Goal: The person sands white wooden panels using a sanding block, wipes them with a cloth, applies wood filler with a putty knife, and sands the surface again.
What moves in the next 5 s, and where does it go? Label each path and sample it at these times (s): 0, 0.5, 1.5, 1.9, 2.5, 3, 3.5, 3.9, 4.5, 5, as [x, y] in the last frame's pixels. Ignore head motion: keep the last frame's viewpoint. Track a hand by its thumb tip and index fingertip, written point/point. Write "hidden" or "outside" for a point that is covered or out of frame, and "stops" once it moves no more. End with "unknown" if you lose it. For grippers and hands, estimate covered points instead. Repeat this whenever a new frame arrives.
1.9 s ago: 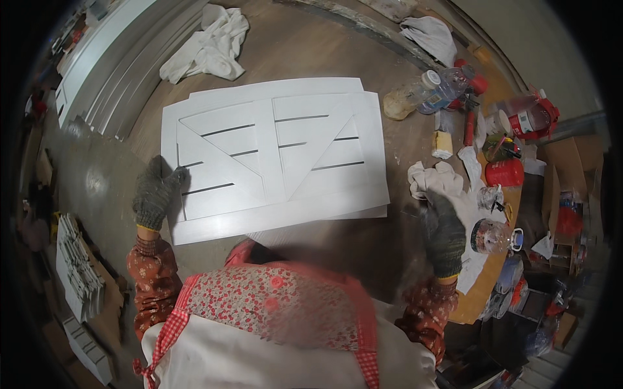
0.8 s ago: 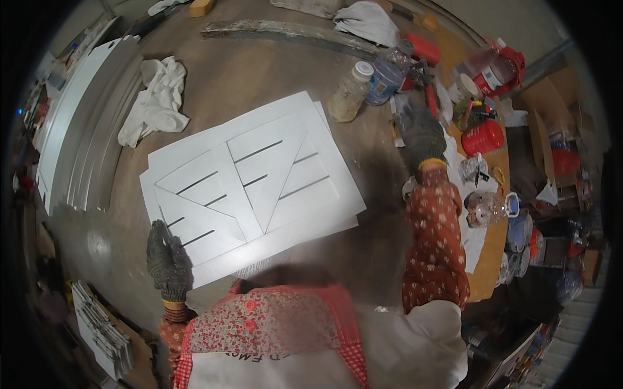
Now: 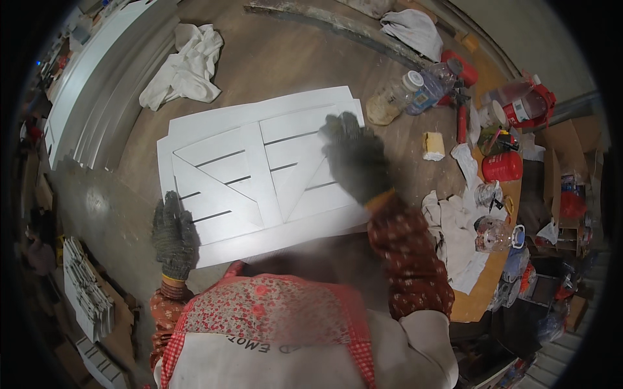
yellow sanding sponge: [433, 146] [433, 146] [433, 146] [433, 146] [433, 146] [433, 146] [433, 146] [433, 146] [316, 170] [246, 177]
gray sandpaper piece: hidden hidden hidden hidden hidden [310, 201] [399, 210] [402, 224] hidden hidden
right hand: [332, 143]/[333, 126] [321, 135]/[323, 125] [322, 161]/[331, 150] [319, 188]/[316, 166] [259, 222]/[253, 213] [327, 212]/[311, 195] [399, 222]/[403, 199] [440, 152]/[453, 138] [317, 186]/[323, 150] [251, 185]/[242, 161]

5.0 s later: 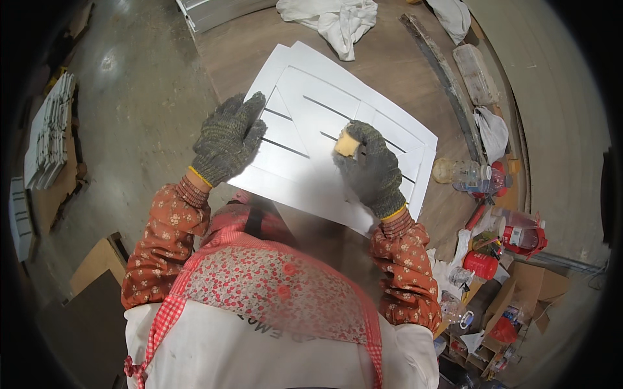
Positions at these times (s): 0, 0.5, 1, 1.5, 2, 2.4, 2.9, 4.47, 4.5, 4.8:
white slotted wooden panel: [326, 141] [326, 141] [338, 144] [325, 159] [329, 158] [330, 158] [331, 159] stops
yellow sanding sponge: [348, 144] [348, 164] [370, 189] [432, 150] [401, 160] [403, 157] [385, 167] [422, 150] [417, 152] [411, 159]
left hand: [255, 126]/[255, 98] [254, 125]/[254, 98] [254, 128]/[256, 103] [242, 140]/[234, 110] [241, 141]/[236, 113] [242, 142]/[236, 114] [242, 142]/[238, 114] [241, 144]/[238, 117] stops
right hand: [337, 152]/[350, 129] [343, 176]/[351, 153] [366, 195]/[375, 175] [421, 154]/[441, 144] [400, 163]/[416, 143] [402, 160]/[416, 143] [379, 172]/[397, 150] [408, 153]/[423, 144] [404, 156]/[417, 146] [401, 160]/[413, 151]

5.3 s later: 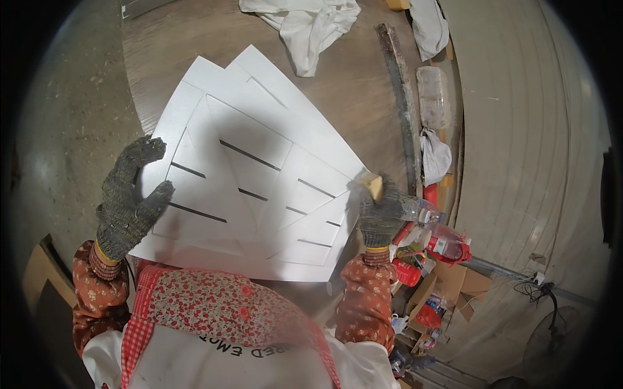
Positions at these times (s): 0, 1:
yellow sanding sponge: [372, 185] [396, 249]
left hand: [161, 187]/[159, 151] [156, 178]/[152, 136]
right hand: [361, 185]/[378, 177] [385, 248]/[406, 244]

